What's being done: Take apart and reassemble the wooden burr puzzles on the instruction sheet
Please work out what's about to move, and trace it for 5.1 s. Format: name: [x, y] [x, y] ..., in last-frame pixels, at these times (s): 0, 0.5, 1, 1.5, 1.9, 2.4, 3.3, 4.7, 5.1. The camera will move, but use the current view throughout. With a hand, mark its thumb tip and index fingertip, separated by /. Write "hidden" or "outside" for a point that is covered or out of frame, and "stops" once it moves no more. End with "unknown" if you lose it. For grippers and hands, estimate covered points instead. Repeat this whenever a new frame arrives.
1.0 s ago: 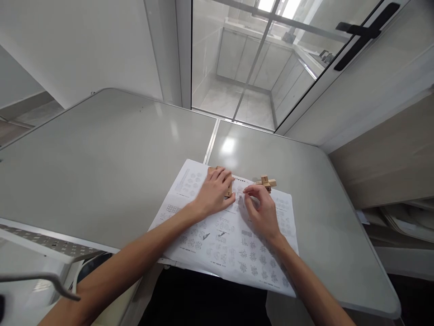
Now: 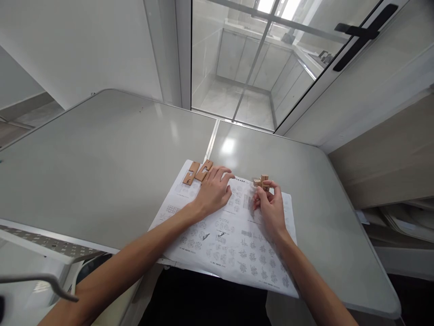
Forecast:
flat brown wooden slat with closed slot: [217, 181] [210, 175] stops
pale notched wooden block: [264, 183] [249, 187] [242, 191] [243, 194] [243, 196] [244, 199] [236, 180] hidden hidden
pale notched wooden block: [261, 183] [249, 187] [243, 189] [242, 192] [241, 193] [247, 196] [258, 185] [244, 190] [245, 192]
pale notched wooden block: [265, 187] [250, 184] [242, 187] [245, 190] [246, 193] [251, 199] [253, 184] [239, 190] [239, 194]
left hand: [227, 185]/[235, 179] [252, 211]/[250, 180] [251, 207]/[246, 185] [253, 212]/[247, 189] [251, 212]/[245, 187] [251, 212]/[253, 186] [246, 193]/[237, 170] [242, 189]/[239, 188] [241, 186]/[236, 188]
right hand: [258, 186]/[262, 185] [250, 199]/[252, 199] [254, 194]/[254, 189] [253, 193]/[250, 196] [253, 192]/[249, 198] [249, 192]/[243, 196] [263, 183]/[264, 196] [249, 191]/[245, 191] [247, 195]/[242, 190]

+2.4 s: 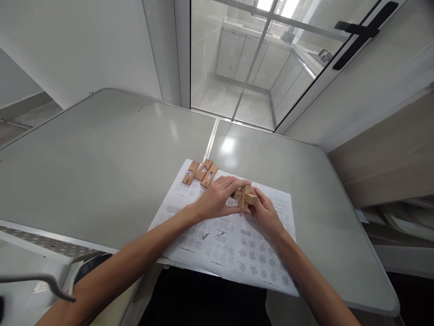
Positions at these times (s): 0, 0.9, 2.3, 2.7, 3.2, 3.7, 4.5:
pale notched wooden block: [243, 198] [235, 180] hidden hidden [222, 181] [221, 180] hidden
pale notched wooden block: [246, 196] [257, 185] [243, 190] [244, 192] [241, 193] [240, 195] [234, 195]
pale notched wooden block: [250, 198] [252, 184] [238, 189] [238, 194] [239, 190] [237, 187] [232, 184]
left hand: [250, 211]/[252, 185] [245, 192]/[236, 169] [241, 189]/[238, 187] [240, 185]/[235, 188] [238, 175]/[234, 186] [239, 175]/[233, 185] [235, 188]/[233, 180]
right hand: [248, 191]/[243, 195] [262, 183]/[264, 195] [248, 190]/[244, 190] [246, 194]/[241, 189] [251, 196]/[245, 191] [253, 197]/[249, 194] [241, 193]/[242, 192]

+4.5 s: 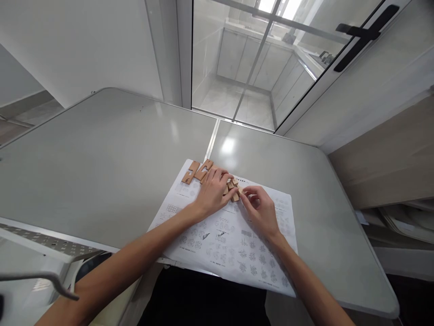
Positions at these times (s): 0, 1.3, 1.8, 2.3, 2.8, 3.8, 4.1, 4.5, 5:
flat brown wooden slat with notch: [203, 170] hidden hidden [210, 162] [201, 160] [202, 176] stops
flat brown wooden slat with closed slot: [209, 174] hidden hidden [216, 168] [217, 167] [209, 183] stops
left hand: [236, 189]/[234, 180] [218, 174]/[216, 164] [217, 173]/[217, 163] [218, 173]/[213, 159] [217, 171]/[215, 159] [200, 194]/[192, 172] [197, 197]/[190, 175] [188, 187]/[181, 175] [184, 181]/[180, 186]
right hand: [242, 194]/[243, 193] [239, 199]/[234, 198] [240, 197]/[235, 199] [240, 196]/[236, 198] [241, 195]/[237, 198] [241, 196]/[237, 197] [240, 196]/[237, 197] [241, 196]/[237, 197] [241, 194]/[234, 195]

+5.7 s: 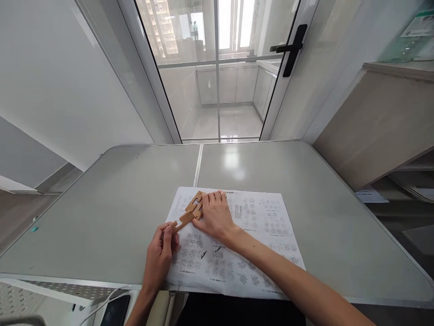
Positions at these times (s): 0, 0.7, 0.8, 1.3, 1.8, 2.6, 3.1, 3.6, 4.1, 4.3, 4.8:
flat brown wooden slat with notch: [182, 222] [209, 243] [215, 247] [232, 267] [241, 268] [246, 273] [248, 273] [241, 268] [239, 271] [240, 272] [242, 251]
flat brown wooden slat with closed slot: [198, 211] [232, 241] [237, 245] [254, 265] [249, 273] [250, 279] [254, 278] [248, 271] [245, 274] [246, 273] [250, 256]
left hand: [172, 227]/[177, 227] [201, 243]/[205, 254] [207, 246]/[209, 259] [225, 254]/[226, 268] [234, 258]/[232, 273] [235, 262]/[234, 281] [237, 263]/[236, 280] [239, 269]/[239, 275] [243, 272]/[243, 265] [233, 258]/[232, 256] [197, 204]/[190, 205]
right hand: [192, 218]/[201, 200] [229, 272]/[235, 225] [238, 280]/[240, 228] [263, 308]/[255, 244] [247, 316]/[253, 254] [251, 323]/[258, 260] [258, 321]/[260, 256] [257, 262]/[249, 271] [254, 266]/[243, 275] [257, 264]/[245, 272] [261, 253]/[249, 257]

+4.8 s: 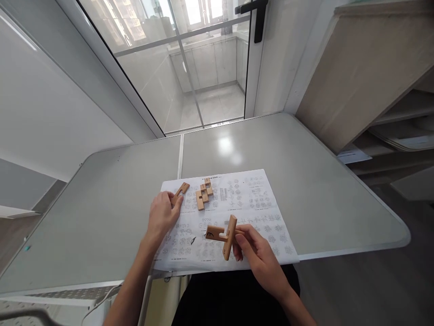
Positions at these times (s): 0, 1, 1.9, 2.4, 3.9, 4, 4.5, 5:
flat brown wooden slat with notch: [220, 235] [229, 248] [227, 246] [228, 244] [223, 230] [225, 229] [258, 190] [260, 174]
flat brown wooden slat with notch: [180, 193] [221, 229] [224, 232] [226, 232] [222, 229] [224, 228] [258, 197] [260, 180]
flat brown wooden slat with closed slot: [230, 237] [225, 231] [222, 232] [224, 232] [222, 234] [224, 232] [260, 195] [260, 177]
left hand: [181, 197]/[176, 200] [209, 232]/[205, 228] [217, 234]/[212, 238] [217, 233]/[211, 239] [210, 235]/[224, 253] [215, 237]/[227, 255] [189, 236]/[190, 240] [211, 211]/[198, 184]
right hand: [238, 233]/[230, 238] [229, 241]/[227, 246] [233, 245]/[229, 247] [234, 246]/[229, 249] [237, 246]/[227, 245] [238, 246]/[230, 245] [269, 201]/[270, 202] [267, 175]/[270, 181]

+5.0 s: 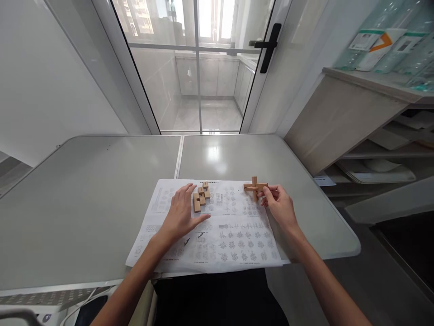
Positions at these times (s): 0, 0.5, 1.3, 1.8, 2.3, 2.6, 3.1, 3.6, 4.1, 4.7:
pale notched wooden block: [197, 202] [204, 205] [210, 234] [209, 243] [209, 255] [209, 255] [203, 229] [209, 231] stops
pale notched wooden block: [202, 197] [207, 202] [222, 237] [222, 237] [222, 237] [222, 237] [222, 237] [222, 237] [216, 231] [218, 234]
pale notched wooden block: [206, 190] [211, 200] [236, 232] [229, 242] [222, 256] [217, 264] [236, 228] [233, 227] [232, 230] [230, 233]
left hand: [208, 214]/[199, 186] [215, 211]/[214, 191] [222, 250]/[219, 221] [214, 263]/[209, 223] [200, 254]/[217, 232] [201, 255]/[217, 233] [210, 239]/[203, 215] [226, 250]/[222, 214] [220, 242]/[212, 213] [223, 244]/[213, 214]
right hand: [264, 185]/[264, 191] [268, 196]/[270, 197] [235, 243]/[236, 222] [227, 258]/[230, 228] [225, 275]/[220, 238] [222, 284]/[212, 246] [232, 239]/[238, 215] [230, 240]/[236, 216] [233, 245]/[234, 217] [232, 248]/[229, 221]

